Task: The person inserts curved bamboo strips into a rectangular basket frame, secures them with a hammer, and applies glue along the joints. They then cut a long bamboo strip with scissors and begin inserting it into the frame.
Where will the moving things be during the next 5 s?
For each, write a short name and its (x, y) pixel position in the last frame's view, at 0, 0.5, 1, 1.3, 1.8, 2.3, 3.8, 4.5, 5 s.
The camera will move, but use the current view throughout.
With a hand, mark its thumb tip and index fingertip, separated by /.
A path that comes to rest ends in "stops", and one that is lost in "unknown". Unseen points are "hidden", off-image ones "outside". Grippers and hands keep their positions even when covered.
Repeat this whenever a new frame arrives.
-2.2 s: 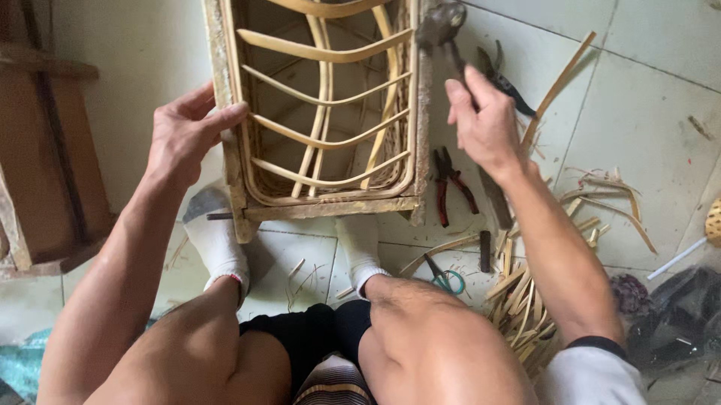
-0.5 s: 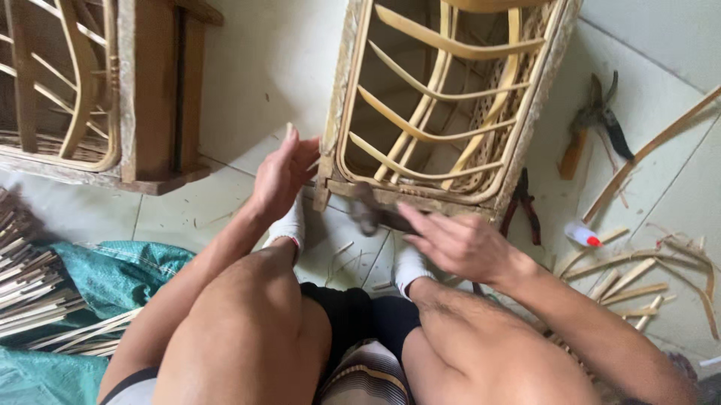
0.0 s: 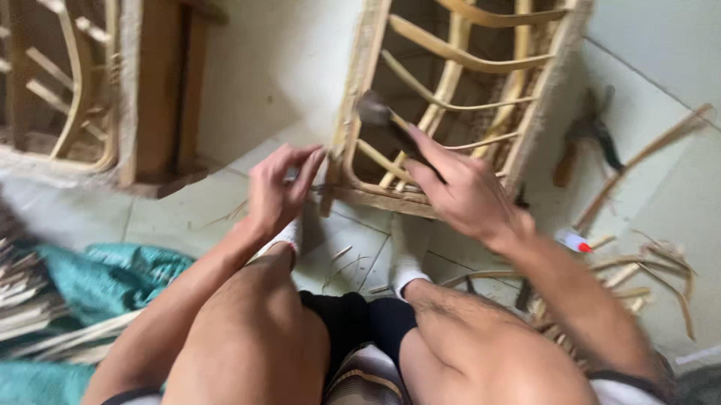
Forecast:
metal hammer with dark handle: (397, 129) (509, 307) (455, 260) stops
red-handled pliers: (516, 215) (516, 215) (516, 215) (516, 215) (561, 210) (404, 169) (521, 205) (508, 212) (497, 212)
left hand: (317, 169)/(317, 164) (347, 204)/(370, 182) (347, 216)/(361, 190) (306, 165)/(301, 157) (340, 171)/(321, 165) (352, 181)/(331, 142) (355, 220)/(384, 196) (351, 216)/(387, 202) (334, 180)/(338, 169)
right hand: (425, 171)/(427, 136) (437, 363)/(441, 343) (460, 271)/(470, 270) (498, 233)/(526, 205) (546, 237)/(547, 225) (452, 170)/(436, 150) (571, 247)/(543, 202) (557, 222)/(555, 215) (550, 241)/(520, 201)

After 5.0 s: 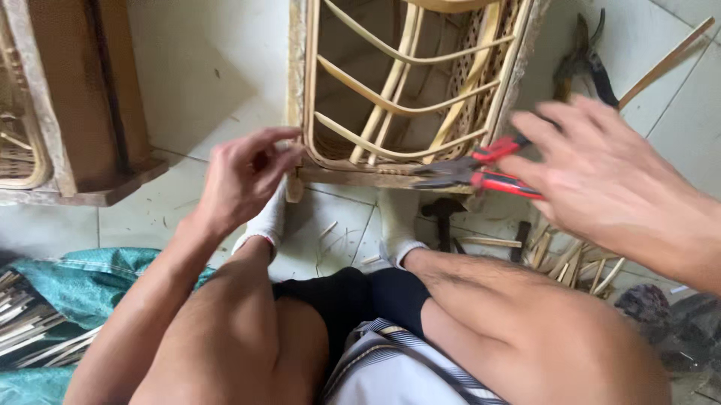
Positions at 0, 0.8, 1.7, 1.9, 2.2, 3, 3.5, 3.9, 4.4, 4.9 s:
red-handled pliers: (479, 170) (470, 169) (478, 171) (396, 141) (372, 138) (394, 106) (491, 86) (603, 72) outside (537, 139)
left hand: (298, 155)/(301, 142) (339, 163)/(345, 162) (311, 141)/(313, 128) (306, 150)/(295, 106) (323, 154)/(303, 104) (312, 116)/(302, 83) (302, 119)/(291, 87) (290, 112)/(282, 87) outside (266, 46)/(262, 25)
right hand: (536, 197)/(502, 156) (521, 197)/(496, 160) (520, 188)/(506, 156) (460, 148)/(443, 122) (421, 137)/(423, 116) (426, 142)/(419, 134) (485, 124)/(477, 133) (581, 120)/(555, 113) outside (519, 153)/(533, 164)

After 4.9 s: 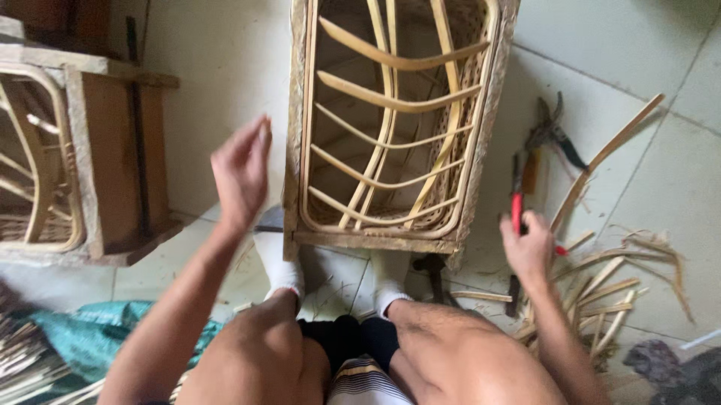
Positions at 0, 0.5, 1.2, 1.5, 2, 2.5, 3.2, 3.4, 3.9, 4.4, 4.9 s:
red-handled pliers: (517, 200) (486, 213) stops
white glue bottle with red cap: (558, 250) (558, 250) (562, 236) (514, 158) (475, 14) outside outside outside outside (534, 11) (536, 22)
left hand: (273, 136)/(271, 118) (316, 248)/(324, 222) (322, 244)/(328, 220) (324, 248)/(330, 221) (334, 249)/(333, 217) (333, 251)/(332, 219) (334, 251)/(333, 221) (332, 252)/(332, 222) (328, 255)/(328, 224) stops
right hand: (501, 213)/(516, 224) (490, 248)/(500, 240) (553, 217)/(567, 212) (492, 172)/(505, 150) (464, 46)/(489, 4) (472, 17)/outside (486, 9)/outside (502, 11)/outside (516, 12)/outside (523, 33)/(542, 4) (516, 50)/(536, 29)

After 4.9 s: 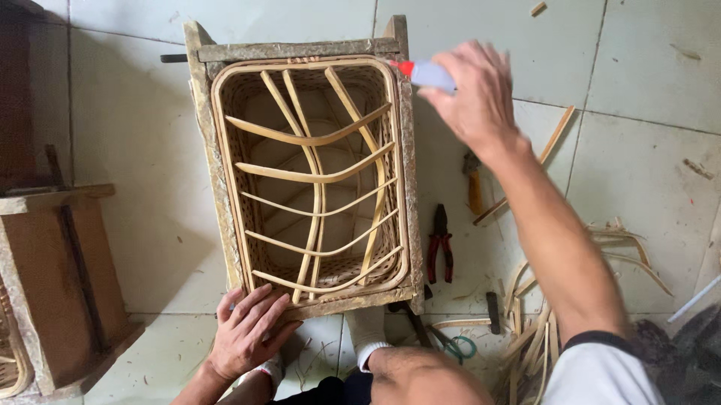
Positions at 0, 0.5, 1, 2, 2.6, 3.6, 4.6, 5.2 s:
white glue bottle with red cap: (427, 74) (412, 145) (414, 180) (412, 160) (413, 233) (416, 263) (419, 295) (426, 294)
left hand: (293, 323)/(285, 296) (293, 322)/(284, 296) (294, 321)/(286, 296) (295, 319)/(287, 294) (294, 318)/(286, 295) (295, 315)/(286, 294) (296, 313)/(287, 291) (274, 301)/(255, 266)
right hand: (421, 96)/(433, 76) (417, 142)/(413, 157) (415, 178)/(411, 184) (410, 158)/(412, 174) (414, 237)/(413, 237) (415, 265)/(414, 271) (417, 297)/(419, 303) (430, 304)/(431, 279)

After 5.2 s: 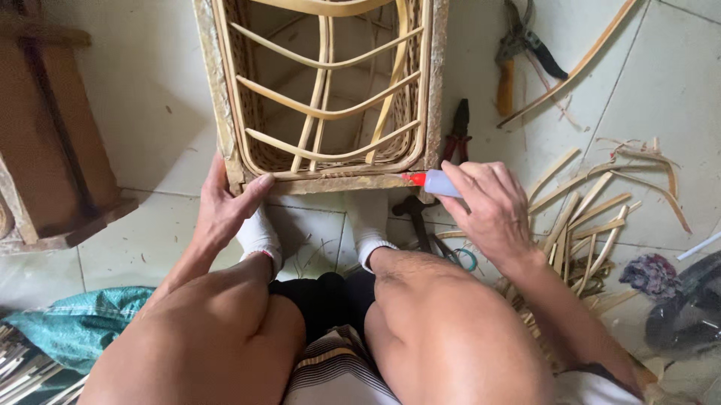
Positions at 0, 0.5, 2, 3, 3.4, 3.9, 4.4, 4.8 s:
white glue bottle with red cap: (438, 182) (444, 176) (381, 172) (354, 172) (333, 171) (290, 80) (245, 83) (241, 48)
left hand: (268, 179)/(247, 143) (268, 180)/(249, 143) (281, 176)/(246, 123) (269, 176)/(249, 126) (268, 175)/(248, 123) (251, 156)/(246, 123) stops
right hand: (441, 196)/(447, 164) (449, 188)/(449, 160) (389, 183)/(383, 155) (363, 185)/(355, 158) (339, 182)/(336, 159) (302, 71)/(280, 49) (248, 59)/(232, 50) (231, 21)/(229, 11)

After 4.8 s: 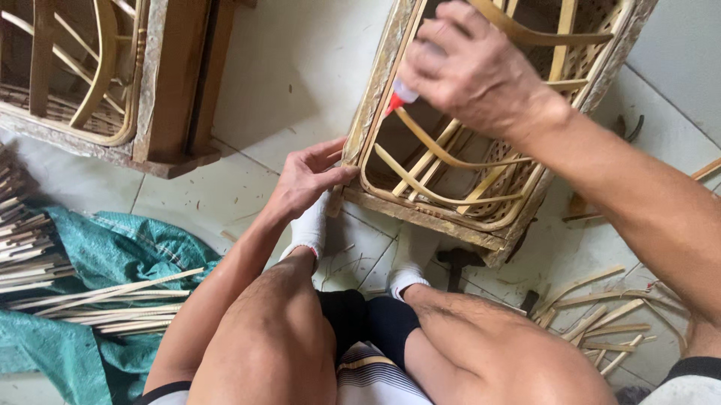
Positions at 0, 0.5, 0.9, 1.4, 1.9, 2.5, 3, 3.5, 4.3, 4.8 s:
white glue bottle with red cap: (403, 92) (407, 80) (443, 16) (437, 9) outside outside outside outside outside outside
left hand: (351, 173)/(350, 138) (352, 175)/(353, 137) (350, 176)/(351, 137) (349, 177)/(351, 138) (346, 180)/(347, 141) (343, 182)/(343, 143) (341, 185)/(341, 146) (340, 187)/(339, 144) (341, 185)/(339, 143) (335, 188)/(334, 144)
right hand: (409, 70)/(411, 60) (418, 59)/(415, 50) outside outside unknown

